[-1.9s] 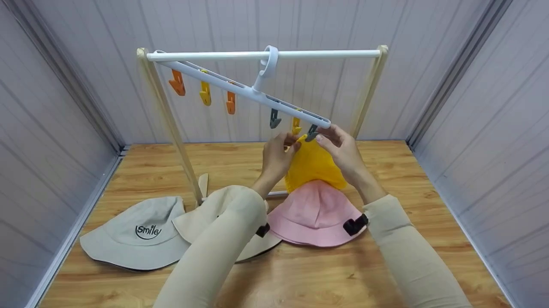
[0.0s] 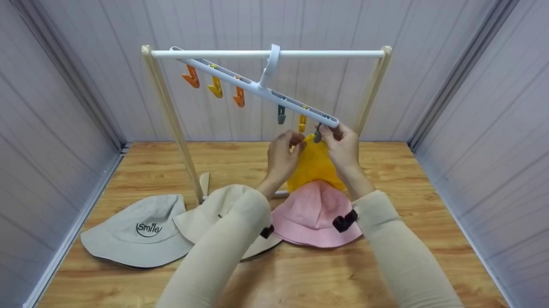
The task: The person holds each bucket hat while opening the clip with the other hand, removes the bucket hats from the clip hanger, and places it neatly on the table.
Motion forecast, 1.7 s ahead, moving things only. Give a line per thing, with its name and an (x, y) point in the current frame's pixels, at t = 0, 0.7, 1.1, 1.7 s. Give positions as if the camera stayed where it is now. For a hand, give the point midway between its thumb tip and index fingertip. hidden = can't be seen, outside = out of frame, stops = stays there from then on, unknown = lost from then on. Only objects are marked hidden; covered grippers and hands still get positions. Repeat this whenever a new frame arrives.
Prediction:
left hand: (301, 139) (298, 140) (290, 140) (281, 140)

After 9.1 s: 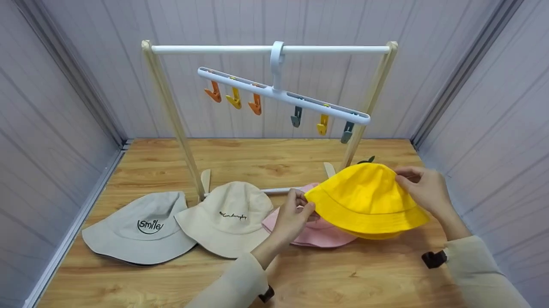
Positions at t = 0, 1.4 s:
yellow bucket hat: (367, 200) (380, 206)
left hand: (309, 200) (333, 215)

